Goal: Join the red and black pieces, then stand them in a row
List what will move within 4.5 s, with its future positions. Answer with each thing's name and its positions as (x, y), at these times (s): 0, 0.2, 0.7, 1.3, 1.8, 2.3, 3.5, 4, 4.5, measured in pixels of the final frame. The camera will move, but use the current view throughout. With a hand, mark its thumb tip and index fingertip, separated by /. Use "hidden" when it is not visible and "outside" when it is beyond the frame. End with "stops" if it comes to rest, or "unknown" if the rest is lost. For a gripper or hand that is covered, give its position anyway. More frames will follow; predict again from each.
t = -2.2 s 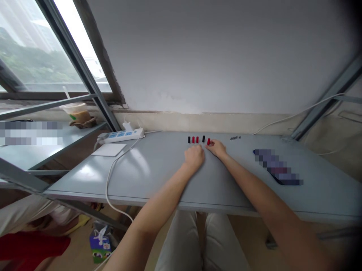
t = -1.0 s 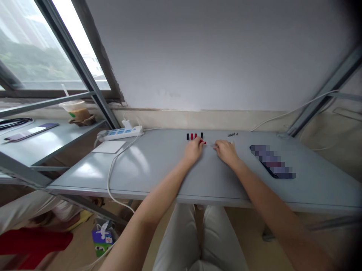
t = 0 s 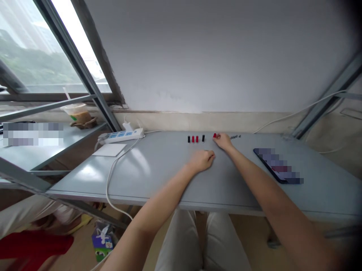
small black piece: (203, 139) (203, 139) (203, 139) (203, 139) (203, 139) (204, 146) (209, 141) (210, 141) (205, 141)
left hand: (214, 157)/(213, 159) (215, 158)/(214, 160) (217, 159)/(215, 162) (210, 158)/(208, 161) (199, 156)/(198, 156) (201, 147)/(201, 144) (205, 144)/(206, 148) (205, 140)/(206, 148) (202, 136)/(203, 141)
right hand: (214, 139)/(215, 139) (212, 139)/(213, 140) (211, 140)/(213, 140) (214, 141)/(217, 143) (202, 144)/(204, 142) (206, 147)/(205, 147) (215, 141)/(212, 142) (216, 139)/(215, 143) (211, 144)/(210, 143)

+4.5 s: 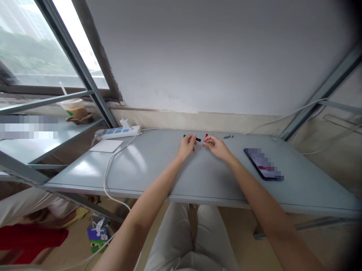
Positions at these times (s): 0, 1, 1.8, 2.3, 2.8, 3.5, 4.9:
small black piece: (199, 140) (208, 143) (208, 141) (208, 140) (206, 137) stops
small red piece: (192, 138) (192, 138) (192, 138) (192, 138) (192, 138) (193, 138) (193, 146)
left hand: (197, 136)/(198, 140) (209, 145)/(207, 144) unknown
right hand: (204, 143)/(204, 142) (215, 146)/(215, 146) (209, 142)/(211, 142) (209, 141)/(210, 142) (206, 145)/(206, 146) (193, 143)/(193, 142) (207, 151)/(206, 150)

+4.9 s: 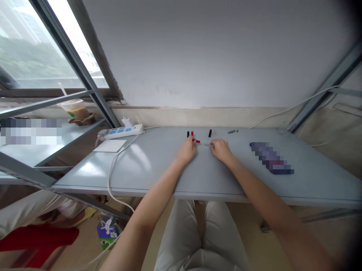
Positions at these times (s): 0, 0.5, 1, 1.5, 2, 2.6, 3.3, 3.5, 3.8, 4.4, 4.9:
small red piece: (197, 142) (200, 144) (207, 140) (209, 137) stops
small red piece: (192, 133) (192, 133) (192, 133) (192, 133) (192, 133) (192, 133) (192, 133) (192, 133) (197, 151) (199, 152) (198, 141)
small black piece: (188, 134) (188, 134) (188, 134) (188, 134) (188, 134) (188, 134) (188, 133) (183, 137) (184, 139) (182, 138) (181, 137)
left hand: (194, 142)/(196, 140) (198, 146)/(201, 143) (206, 140)/(206, 139) (209, 140)/(207, 140) (210, 139)/(207, 139) (199, 141)/(193, 125) (190, 132)/(190, 133) (179, 134)/(179, 130) (184, 139)/(183, 131) (189, 139)/(191, 135) (199, 143)/(198, 141)
right hand: (211, 146)/(210, 146) (216, 143)/(217, 143) (215, 141)/(217, 141) (215, 141)/(216, 141) (214, 140)/(214, 140) (215, 141)/(217, 141) (213, 142)/(214, 144) (200, 145)/(198, 141) (197, 147)/(197, 148) (203, 153)/(201, 153) (202, 140)/(201, 141)

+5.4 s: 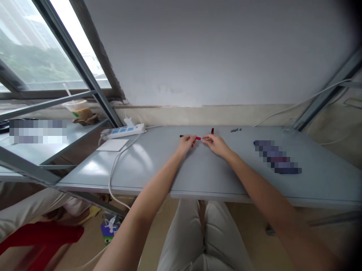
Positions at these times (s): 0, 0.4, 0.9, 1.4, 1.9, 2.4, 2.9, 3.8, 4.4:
small red piece: (199, 139) (198, 139) (213, 138) stops
small black piece: (182, 136) (182, 136) (182, 136) (182, 136) (182, 136) (182, 136) (188, 137) (203, 138) (204, 138)
left hand: (197, 135)/(196, 142) (198, 137)/(198, 139) (215, 140)/(213, 142) (214, 141)/(212, 142) (213, 140)/(213, 140) (194, 137)/(196, 128) (186, 139)/(188, 139) (206, 140)/(204, 138) (204, 138)/(203, 136)
right hand: (203, 141)/(202, 139) (216, 142)/(216, 141) (218, 141)/(220, 143) (216, 142)/(219, 143) (215, 141)/(218, 142) (216, 141)/(218, 141) (217, 143)/(219, 145) (207, 135)/(209, 141) (208, 139)/(207, 139)

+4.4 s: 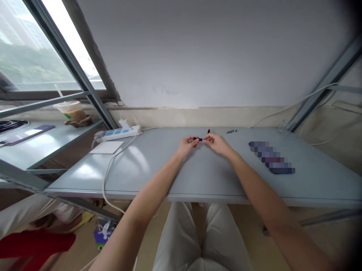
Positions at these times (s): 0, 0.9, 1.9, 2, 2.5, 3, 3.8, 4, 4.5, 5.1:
small black piece: (200, 140) (209, 143) (207, 143) (207, 142) (207, 141) (200, 138) (184, 136) stops
left hand: (200, 139)/(200, 138) (211, 146)/(208, 147) (206, 144)/(206, 142) (206, 142)/(206, 141) (205, 142)/(205, 141) (205, 139)/(204, 140) (186, 140)/(184, 140) (187, 140)/(184, 140) (191, 137)/(186, 129) (206, 148)/(207, 133)
right hand: (204, 141)/(204, 141) (213, 146)/(215, 147) (211, 145)/(209, 146) (212, 145)/(210, 145) (212, 144)/(209, 144) (206, 144)/(204, 141) (202, 148)/(199, 148) (202, 149)/(199, 149) (211, 149)/(210, 146) (213, 152)/(213, 145)

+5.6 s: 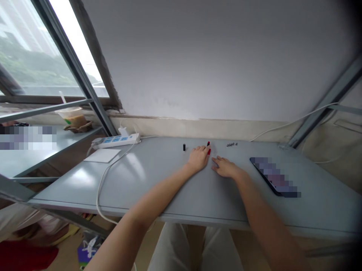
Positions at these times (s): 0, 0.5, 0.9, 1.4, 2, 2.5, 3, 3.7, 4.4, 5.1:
small red piece: (209, 152) (205, 153) (201, 156) (202, 154) (201, 151) (200, 150) (196, 154) (203, 153) (205, 153) (194, 152)
left hand: (208, 155)/(210, 148) (204, 154)/(205, 154) (199, 156)/(197, 156) (199, 153)/(197, 154) (199, 151)/(198, 151) (197, 151)/(195, 151) (203, 154)/(202, 154) (201, 151)/(201, 152) (204, 156)/(203, 154) (184, 158)/(178, 151)
right hand: (213, 167)/(213, 158) (210, 164)/(211, 156) (209, 162)/(209, 159) (215, 151)/(215, 152) (214, 146)/(216, 149) (214, 147)/(215, 148) (209, 150)/(209, 152) (207, 151)/(207, 151) (206, 157)/(209, 157) (194, 157)/(195, 157)

